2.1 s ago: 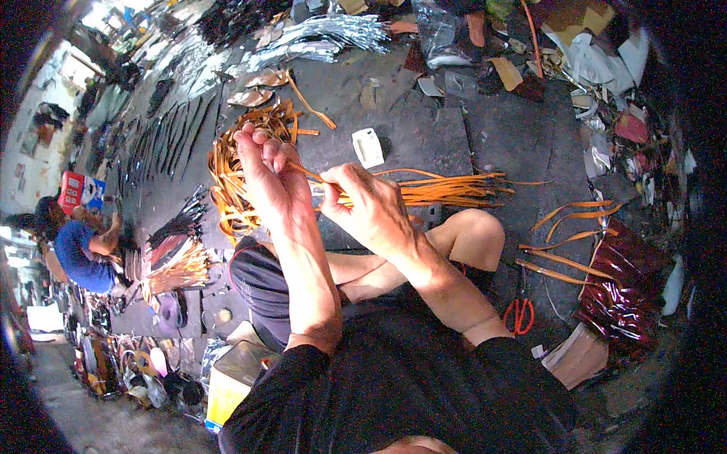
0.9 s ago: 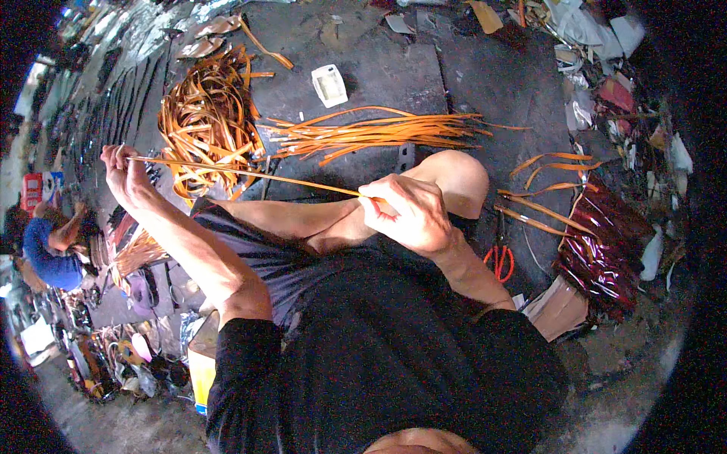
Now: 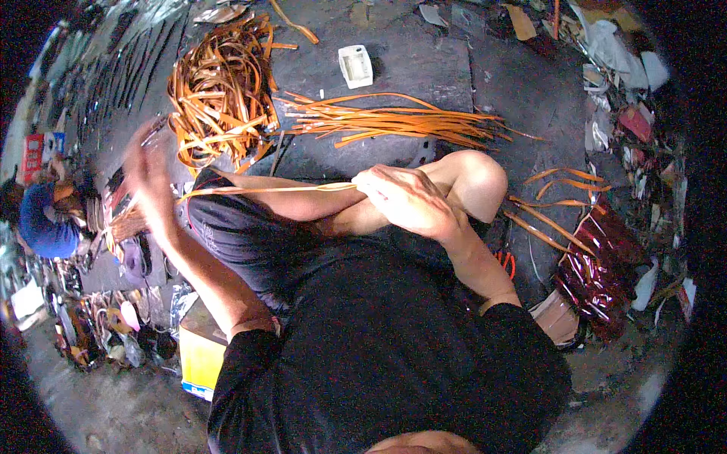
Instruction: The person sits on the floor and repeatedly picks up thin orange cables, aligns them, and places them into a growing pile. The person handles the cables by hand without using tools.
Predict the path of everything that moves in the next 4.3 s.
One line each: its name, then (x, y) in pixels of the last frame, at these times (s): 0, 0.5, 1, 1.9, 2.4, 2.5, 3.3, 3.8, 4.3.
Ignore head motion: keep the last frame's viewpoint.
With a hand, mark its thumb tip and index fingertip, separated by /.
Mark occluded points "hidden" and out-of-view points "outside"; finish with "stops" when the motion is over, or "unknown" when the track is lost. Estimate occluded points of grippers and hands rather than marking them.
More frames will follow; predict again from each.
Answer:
thin orange strip: (290, 188) (341, 173) (345, 176) (320, 142) (354, 143) (357, 144) (357, 140) (358, 136) (351, 152)
left hand: (164, 158)/(151, 147) (352, 179)/(355, 171) (362, 181)/(362, 170) (333, 149)/(329, 137) (352, 152)/(355, 140) (353, 153)/(356, 141) (349, 152)/(350, 142) (287, 146)/(289, 133) (343, 162)/(345, 149)
right hand: (372, 190)/(363, 184) (376, 185)/(375, 166) (389, 184)/(384, 176) (444, 142)/(456, 113) (380, 152)/(379, 141) (382, 151)/(381, 141) (374, 147)/(373, 137) (424, 145)/(431, 135) (364, 161)/(368, 151)

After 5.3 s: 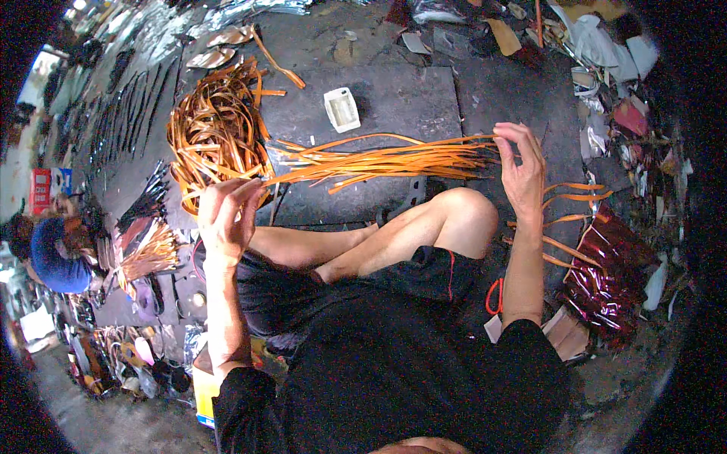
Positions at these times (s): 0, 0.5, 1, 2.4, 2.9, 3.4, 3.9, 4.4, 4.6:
thin orange strip: (276, 65) (276, 65) (275, 53) (318, 208) (311, 199) (292, 200) (279, 206) (273, 224) (270, 226)
left hand: (256, 191)/(254, 181) (299, 97)/(293, 98) (299, 66)/(292, 66) (290, 169)/(306, 159) (233, 163)/(253, 147) (176, 168)/(188, 151) (127, 176)/(136, 169) (119, 197)/(120, 202) (120, 200)/(120, 204)
right hand: (500, 139)/(500, 130) (452, 157)/(455, 138) (438, 150)/(440, 136) (322, 187)/(333, 173) (319, 192)/(324, 179) (342, 204)/(344, 196) (372, 222)/(377, 214) (381, 240)/(384, 233) (380, 243)/(384, 236)

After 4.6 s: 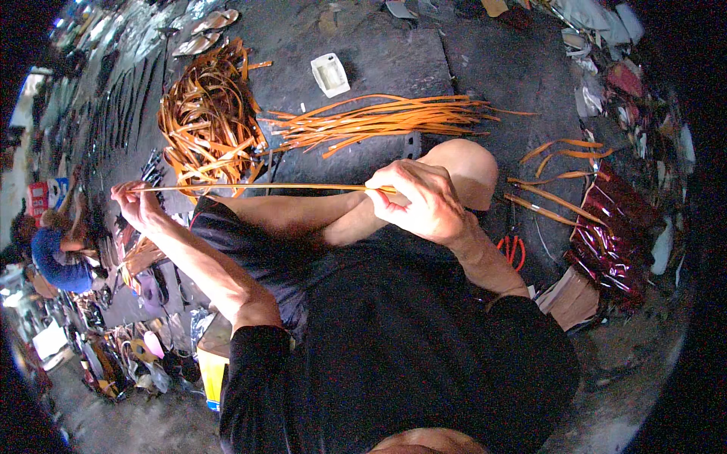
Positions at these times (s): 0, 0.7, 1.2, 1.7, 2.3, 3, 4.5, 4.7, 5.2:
thin orange strip: (261, 185) (263, 168) (319, 107) (298, 82) (387, 115) hidden hidden hidden hidden
thin orange strip: (558, 141) (558, 141) (558, 141) (558, 141) (558, 141) (558, 141) (414, 101) (405, 96) (365, 89)
left hand: (114, 188)/(115, 192) (137, 187)/(140, 178) (177, 130)/(185, 137) (217, 79)/(227, 76) (273, 143)/(272, 136) (359, 155)/(362, 146) (401, 79)/(402, 84) (394, 73)/(395, 78) (351, 72)/(361, 69)
right hand: (376, 193)/(379, 183) (412, 162)/(411, 156) (478, 112)/(482, 109) (351, 93)/(346, 90) (475, 117)/(475, 131) (483, 164)/(485, 165) (421, 106)/(424, 80) (413, 100)/(419, 80) (373, 92)/(386, 76)

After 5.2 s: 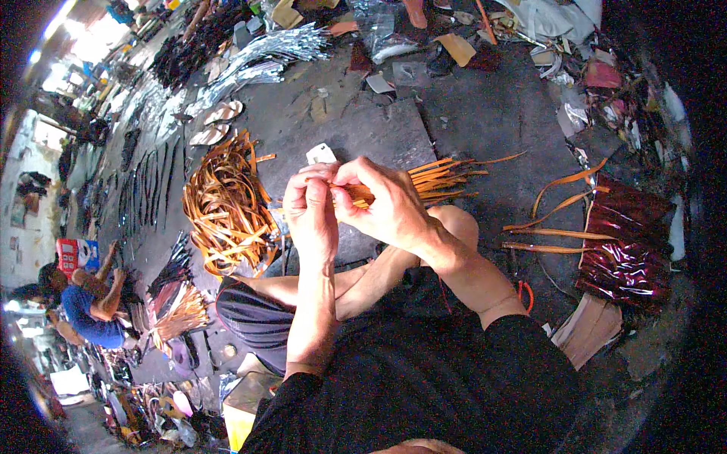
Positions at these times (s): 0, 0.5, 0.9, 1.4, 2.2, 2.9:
thin orange strip: (338, 186) (315, 200) (285, 214) (295, 224) (305, 218) hidden
left hand: (316, 182)/(325, 177) (241, 199)/(257, 190) (182, 219)/(192, 209) (144, 236)/(149, 232) (157, 224)/(163, 219) (255, 219)/(255, 210)
right hand: (337, 194)/(343, 180) (340, 209)/(342, 198) (360, 220)/(358, 212) (388, 227)/(390, 220) (422, 215)/(421, 212) (533, 194)/(540, 192)

